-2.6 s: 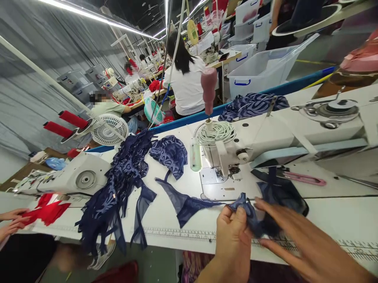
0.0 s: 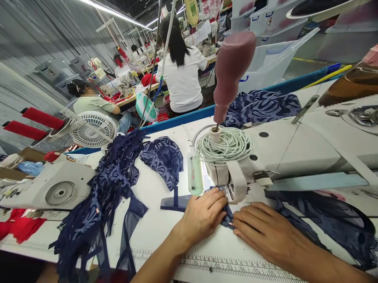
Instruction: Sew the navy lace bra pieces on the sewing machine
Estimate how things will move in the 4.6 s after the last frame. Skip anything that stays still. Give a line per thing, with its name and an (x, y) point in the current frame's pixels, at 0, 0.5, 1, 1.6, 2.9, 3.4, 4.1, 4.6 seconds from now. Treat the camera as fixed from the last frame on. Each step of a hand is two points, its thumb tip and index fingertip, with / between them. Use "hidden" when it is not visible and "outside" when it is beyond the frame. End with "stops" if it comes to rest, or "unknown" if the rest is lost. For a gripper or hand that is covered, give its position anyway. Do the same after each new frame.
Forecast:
navy mesh and lace bra band: (227, 217) (213, 218) (197, 220) (197, 220) (238, 247) (239, 244) (240, 241) (238, 228)
navy lace bra cup pair: (164, 159) (164, 159) (151, 165) (189, 231) (203, 245) (203, 240) (201, 245) (199, 236)
left hand: (224, 211)/(228, 199) (182, 184)/(175, 173) (122, 168)/(129, 168) (132, 205)/(137, 202) (211, 201)/(211, 204) (209, 196)/(210, 195) (229, 224)/(223, 201) (227, 209)/(222, 192)

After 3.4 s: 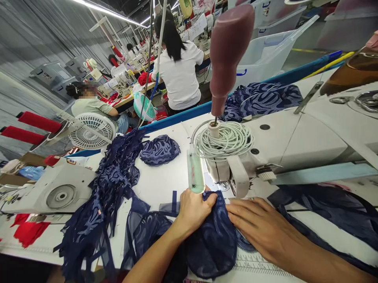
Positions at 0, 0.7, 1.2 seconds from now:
navy mesh and lace bra band: (243, 241) (245, 238) (243, 225)
left hand: (211, 193)/(212, 192) (232, 221)/(226, 198) (230, 206)/(224, 189)
right hand: (243, 220)/(227, 219) (251, 199)/(232, 195) (256, 192)/(246, 201)

